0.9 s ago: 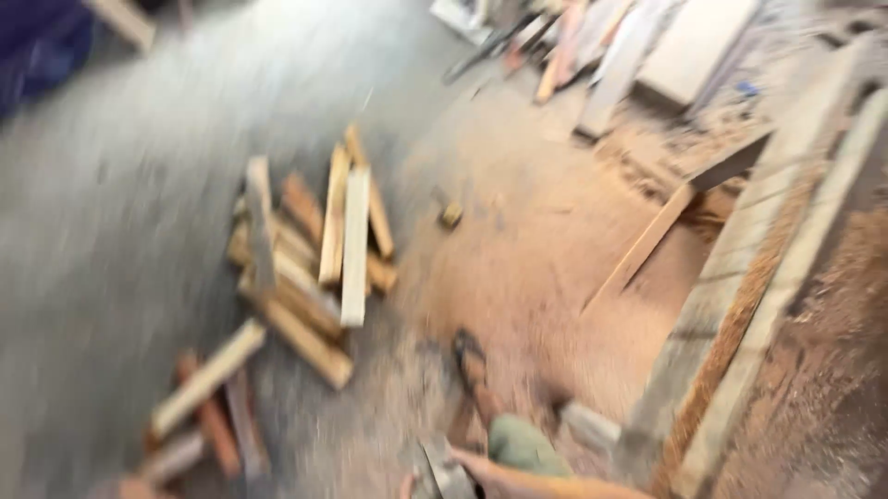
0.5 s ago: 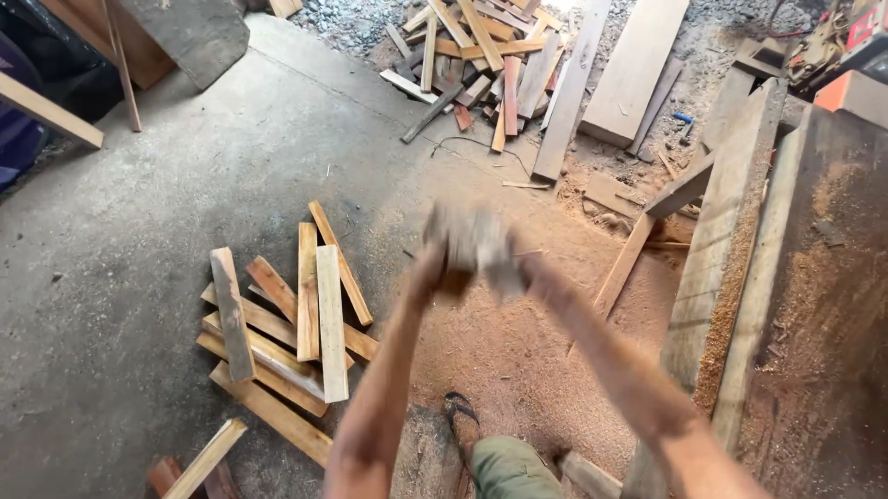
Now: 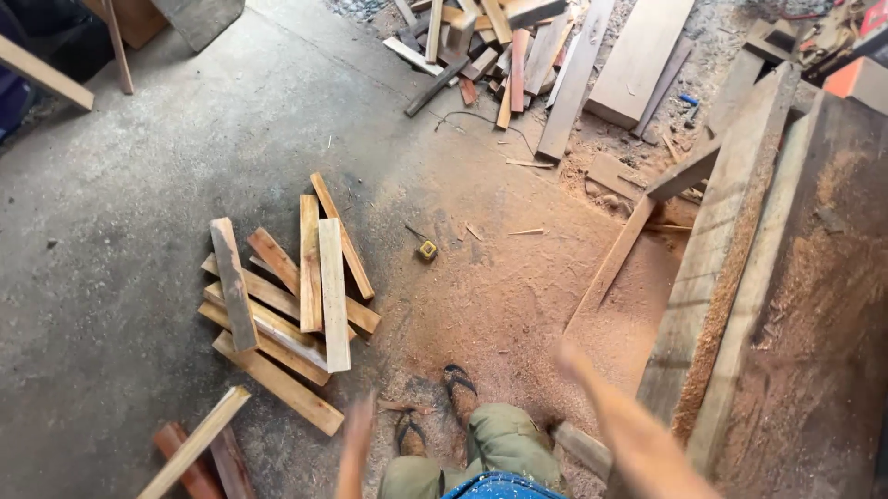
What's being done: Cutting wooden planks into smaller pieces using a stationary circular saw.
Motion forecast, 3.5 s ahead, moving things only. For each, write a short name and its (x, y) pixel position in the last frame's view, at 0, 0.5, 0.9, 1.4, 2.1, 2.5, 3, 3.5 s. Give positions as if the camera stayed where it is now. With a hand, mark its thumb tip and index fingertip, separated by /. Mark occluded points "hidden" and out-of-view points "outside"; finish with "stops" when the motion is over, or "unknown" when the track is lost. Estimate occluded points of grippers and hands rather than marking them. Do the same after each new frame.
left hand: (374, 397)/(377, 376) outside (345, 444)/(343, 435) outside outside outside outside outside
right hand: (592, 247)/(590, 270) (524, 334)/(529, 347) (431, 315)/(426, 301) (502, 335)/(502, 330) (379, 382)/(378, 370) (400, 380)/(404, 372) (426, 393)/(422, 389) (423, 398)/(420, 392)

